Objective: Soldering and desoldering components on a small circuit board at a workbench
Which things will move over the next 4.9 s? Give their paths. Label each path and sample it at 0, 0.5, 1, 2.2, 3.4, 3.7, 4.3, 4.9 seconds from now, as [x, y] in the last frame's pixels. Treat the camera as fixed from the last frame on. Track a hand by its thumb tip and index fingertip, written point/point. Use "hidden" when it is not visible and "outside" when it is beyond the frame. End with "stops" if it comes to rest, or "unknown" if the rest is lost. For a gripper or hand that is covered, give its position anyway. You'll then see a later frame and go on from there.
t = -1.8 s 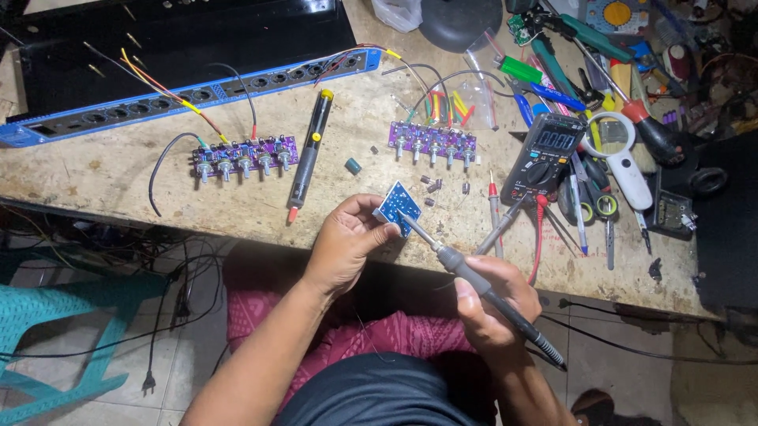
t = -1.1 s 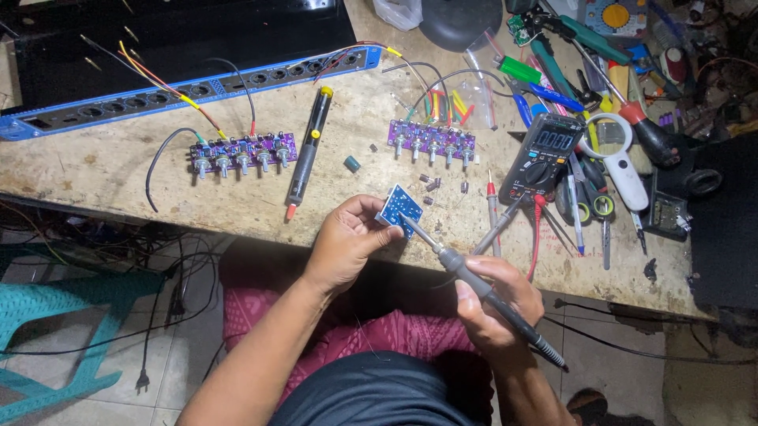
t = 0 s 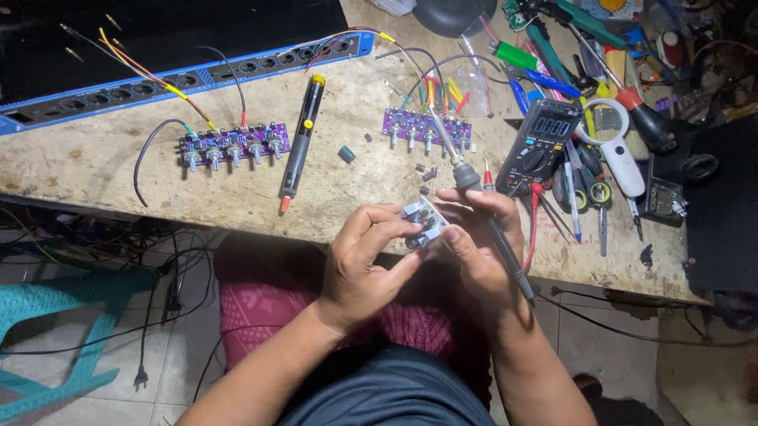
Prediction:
small blue circuit board: [424, 221] [419, 226] [422, 238] [414, 218] [365, 194] stops
grey soldering iron: [482, 206] [466, 200] [456, 213] [456, 180] [481, 219] [478, 252] [465, 261] [463, 258]
left hand: [428, 252]/[421, 234] [421, 240]/[405, 214] [423, 262]/[425, 248] [422, 247]/[404, 204] [361, 209]/[368, 192] [360, 208]/[372, 191] [364, 209]/[372, 194] [367, 206]/[374, 189]
right hand: [447, 232]/[474, 198] [428, 260]/[461, 198] [430, 255]/[453, 203] [438, 224]/[455, 162] [461, 224]/[466, 187] [466, 262]/[468, 228] [458, 266]/[459, 241] [457, 264]/[455, 238]

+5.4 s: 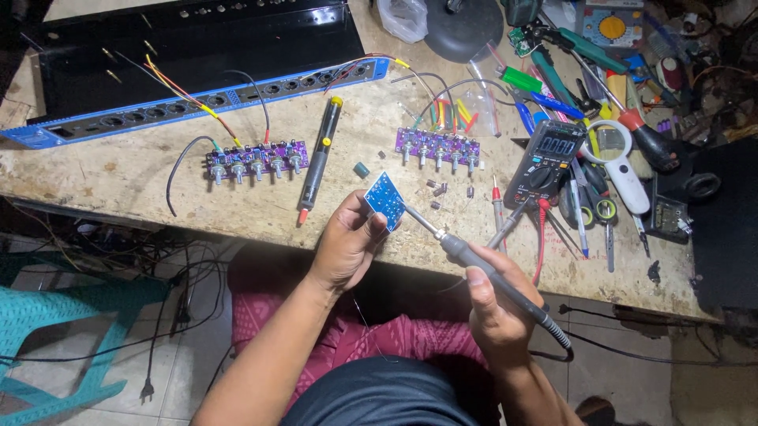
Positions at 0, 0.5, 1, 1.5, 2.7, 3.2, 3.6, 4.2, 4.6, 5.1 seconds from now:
small blue circuit board: [385, 201] [400, 194] [387, 177] [415, 202] [421, 232] [430, 228] [433, 233] [419, 216] [416, 220] [401, 209]
grey soldering iron: [481, 266] [495, 257] [505, 258] [522, 259] [477, 233] [491, 213] [486, 201] [475, 216] [473, 225] [495, 240]
left hand: [382, 216]/[386, 199] [414, 214]/[383, 194] [406, 193]/[382, 161] [402, 212]/[403, 177] [415, 246]/[409, 210] [416, 256]/[407, 233] [423, 254]/[420, 240] [408, 235]/[398, 213] [418, 247]/[404, 211] [392, 215]/[386, 191]
right hand: [473, 272]/[473, 246] [487, 262]/[490, 236] [497, 263]/[502, 237] [514, 264]/[520, 240] [421, 265]/[452, 221] [443, 238]/[473, 197] [454, 210]/[470, 179] [416, 256]/[455, 205] [422, 246]/[453, 210] [478, 239]/[494, 211]

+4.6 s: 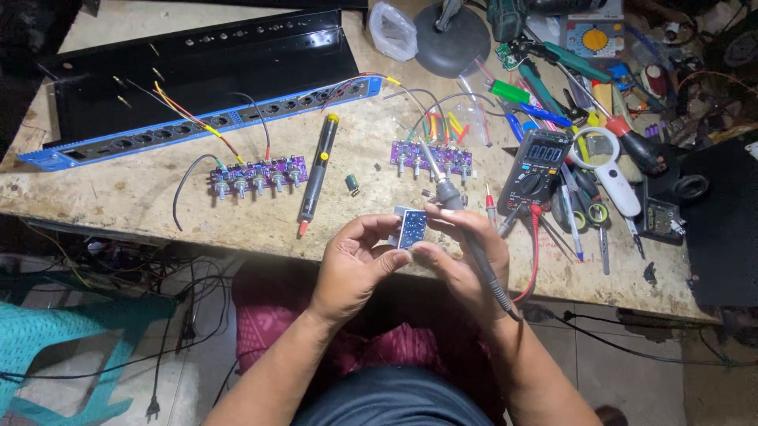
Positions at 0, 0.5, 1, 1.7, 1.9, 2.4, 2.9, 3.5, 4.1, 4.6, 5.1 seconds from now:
small blue circuit board: [410, 228] [396, 218] [393, 222] [391, 221] [389, 222] [387, 222] [386, 221] [386, 224] [394, 228] [410, 250] [401, 247]
grey soldering iron: [463, 231] [486, 245] [465, 280] [477, 285] [469, 286] [456, 282] [454, 281] [453, 284] [477, 261] [460, 236] [432, 235]
left hand: [412, 254]/[398, 220] [388, 224]/[382, 202] [383, 231]/[381, 206] [394, 241]/[383, 212] [388, 239]/[379, 209] [383, 236]/[374, 207] [381, 237]/[373, 207] [382, 241]/[371, 216] [401, 250]/[389, 220] [395, 248]/[390, 221] [394, 246]/[399, 228]
right hand: [415, 253]/[444, 217] [469, 244]/[484, 218] [449, 282]/[459, 258] [465, 289]/[476, 266] [455, 292]/[468, 269] [439, 285]/[449, 263] [441, 284]/[449, 264] [439, 289]/[448, 266] [470, 279]/[468, 248] [424, 271]/[447, 234] [410, 261]/[414, 226]

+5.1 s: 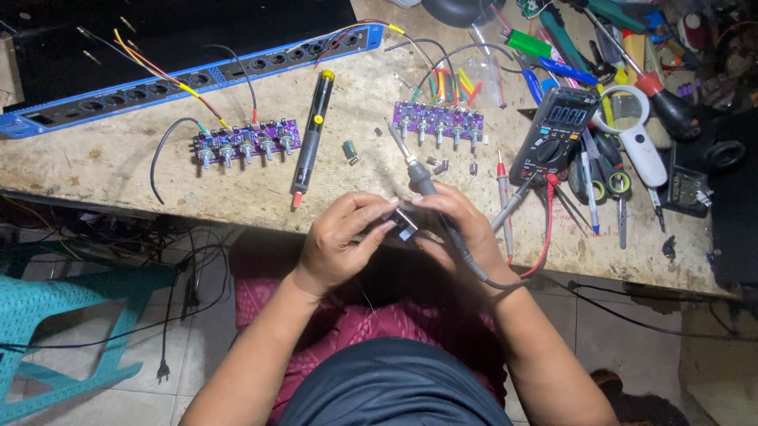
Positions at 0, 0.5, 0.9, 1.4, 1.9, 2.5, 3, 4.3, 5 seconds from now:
small blue circuit board: [404, 222] [412, 214] [411, 216] [410, 216] [411, 217] [410, 218] [409, 217] [408, 215] [410, 203]
grey soldering iron: [438, 209] [501, 236] [521, 257] [508, 261] [509, 266] [505, 273] [504, 273] [506, 263] [508, 256]
left hand: [397, 222]/[401, 202] [399, 231]/[402, 218] [401, 230]/[398, 217] [399, 232]/[397, 221] [399, 233]/[398, 221] [398, 233]/[397, 221] [398, 233]/[397, 221] [394, 228]/[395, 219] [416, 222]/[394, 187]
right hand: [413, 237]/[419, 200] [488, 249]/[499, 215] [503, 259]/[509, 239] [484, 260]/[488, 241] [485, 264]/[490, 249] [476, 272]/[482, 255] [475, 271]/[482, 256] [478, 268]/[486, 250] [491, 259]/[501, 240]

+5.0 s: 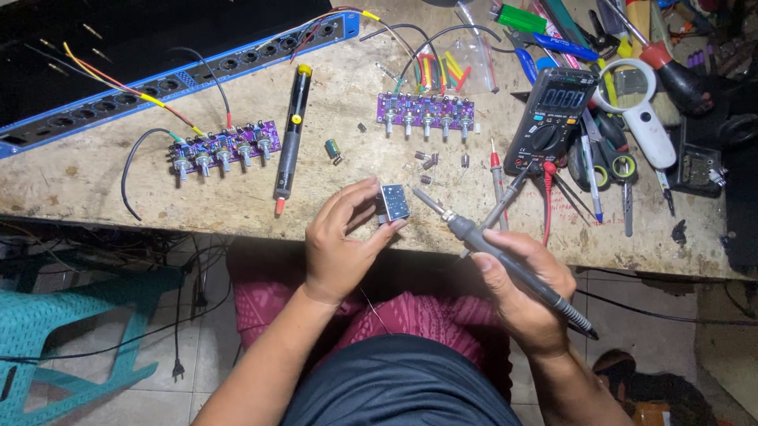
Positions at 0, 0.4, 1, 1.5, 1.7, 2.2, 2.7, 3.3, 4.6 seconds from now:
small blue circuit board: [394, 202] [396, 203] [396, 204] [396, 204] [395, 203] [391, 181] [382, 188] [388, 198] [388, 196]
grey soldering iron: [499, 254] [482, 260] [483, 261] [485, 261] [485, 261] [529, 245] [536, 255] [485, 269] [474, 267]
left hand: [402, 222]/[375, 188] [402, 225]/[382, 195] [401, 225]/[378, 196] [399, 226]/[380, 198] [402, 223]/[378, 210] [400, 202]/[373, 171] [394, 206]/[379, 180] [388, 216]/[381, 201] [386, 216]/[377, 200]
right hand: [481, 259]/[491, 238] [461, 266]/[472, 244] [463, 264]/[472, 242] [467, 262]/[473, 242] [467, 263]/[476, 241] [514, 245]/[528, 227] [525, 251]/[536, 235] [471, 271]/[481, 249] [460, 268]/[467, 249]

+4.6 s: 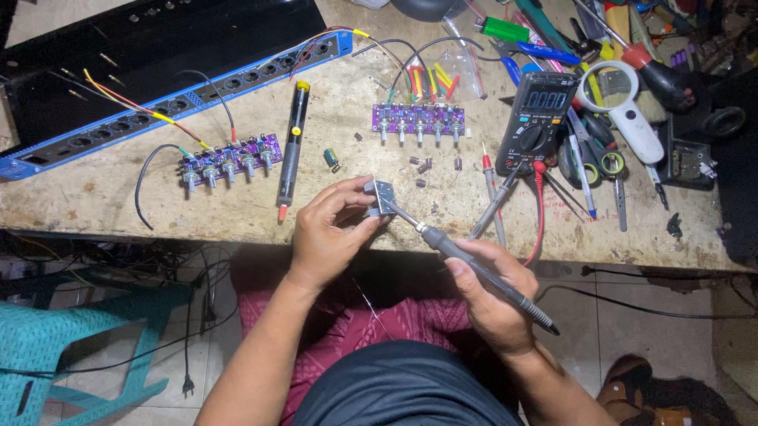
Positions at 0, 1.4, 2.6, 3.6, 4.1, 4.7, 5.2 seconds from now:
small blue circuit board: [383, 198] [378, 199] [397, 202] stops
grey soldering iron: [468, 262] [478, 248] [482, 264] [490, 261] [479, 261] [477, 261] [489, 260]
left hand: [382, 217]/[372, 202] [387, 217]/[361, 182] [385, 215]/[380, 188] [405, 226]/[385, 184] [390, 214]/[382, 199] [387, 214]/[379, 207] [395, 221]/[382, 187]
right hand: [454, 264]/[461, 245] [467, 254]/[475, 234] [466, 267]/[472, 247] [479, 261]/[486, 245] [466, 260]/[470, 244] [461, 264]/[468, 245] [479, 259]/[484, 244]

